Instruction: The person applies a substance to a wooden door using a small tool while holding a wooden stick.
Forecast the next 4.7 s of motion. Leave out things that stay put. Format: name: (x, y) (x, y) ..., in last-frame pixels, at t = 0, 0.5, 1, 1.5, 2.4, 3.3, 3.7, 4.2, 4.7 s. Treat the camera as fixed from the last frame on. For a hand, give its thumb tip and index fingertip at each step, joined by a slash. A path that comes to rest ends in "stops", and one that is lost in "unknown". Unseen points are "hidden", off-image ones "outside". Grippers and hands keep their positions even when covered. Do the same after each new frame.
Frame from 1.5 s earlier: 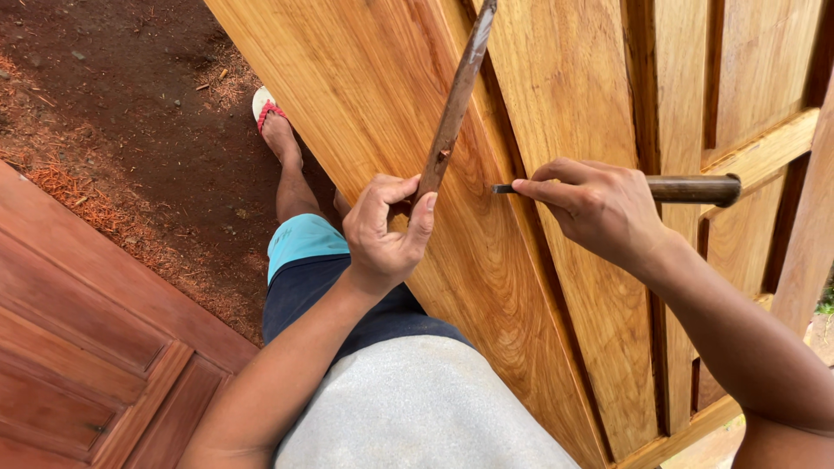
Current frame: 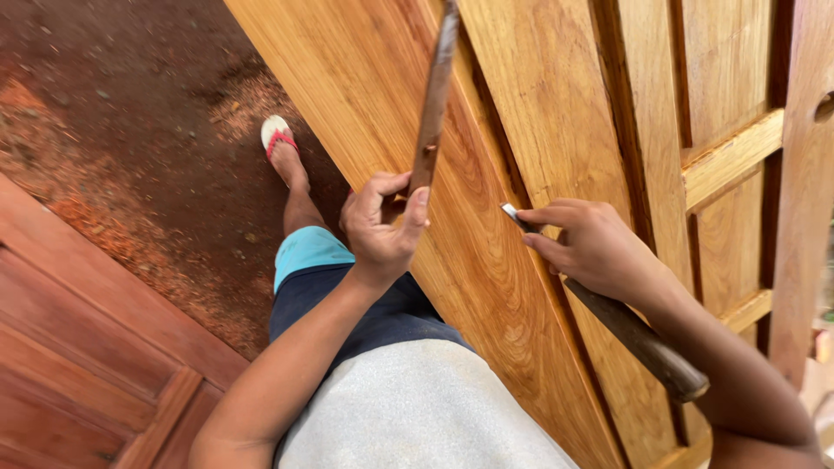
pointed wooden stick: (435, 102) (353, 148) (221, 188) (135, 152) (171, 43) outside outside outside outside
chisel with dark wooden handle: (603, 305) (563, 280) (599, 306) (462, 347) hidden (233, 100) (103, 25) outside (11, 24)
left hand: (420, 189)/(410, 177) (354, 227)/(341, 216) (252, 259)/(242, 248) (162, 217)/(152, 208) (91, 119)/(124, 114) outside outside outside outside
right hand: (533, 235)/(520, 218) (500, 208)/(494, 189) (531, 244)/(522, 215) (427, 282)/(425, 247) (140, 160)/(105, 121) (214, 65)/(207, 33) outside outside outside

